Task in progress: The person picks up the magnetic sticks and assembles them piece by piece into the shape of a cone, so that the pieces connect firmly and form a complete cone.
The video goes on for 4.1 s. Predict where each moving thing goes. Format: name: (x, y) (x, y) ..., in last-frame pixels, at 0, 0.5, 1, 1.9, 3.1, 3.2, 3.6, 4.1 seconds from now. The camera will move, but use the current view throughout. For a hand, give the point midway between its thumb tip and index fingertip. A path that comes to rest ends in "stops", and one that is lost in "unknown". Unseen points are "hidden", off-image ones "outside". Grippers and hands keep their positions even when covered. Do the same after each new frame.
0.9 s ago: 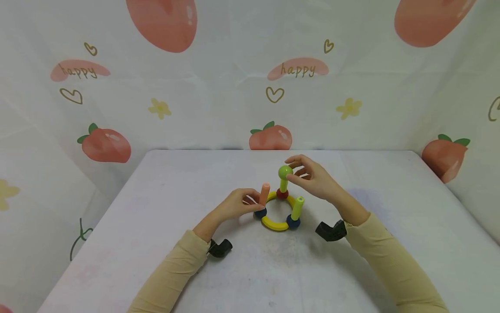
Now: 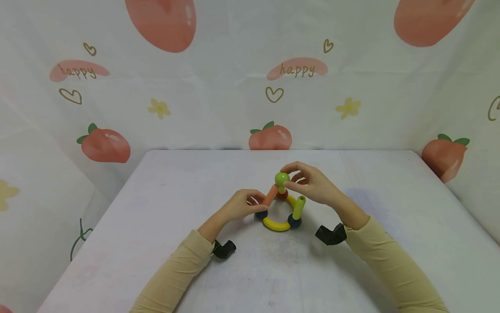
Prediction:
green magnetic ball: (282, 180) (281, 182) (281, 183) (282, 182) (285, 176) (285, 174) (285, 169) (284, 165)
orange magnetic stick: (270, 197) (271, 197) (271, 197) (271, 198) (274, 193) (274, 192) (274, 187) (273, 183)
lime green magnetic stick: (298, 208) (298, 208) (297, 208) (291, 205) (294, 196) (294, 194) (293, 190) (292, 186)
yellow magnetic ring base with balls: (279, 212) (279, 212) (279, 212) (279, 212) (283, 205) (283, 203) (282, 198) (281, 194)
left hand: (265, 206) (265, 207) (266, 207) (266, 207) (267, 206) (268, 205) (267, 199) (267, 195)
right hand: (281, 180) (282, 185) (285, 189) (278, 187) (281, 179) (281, 177) (281, 171) (281, 167)

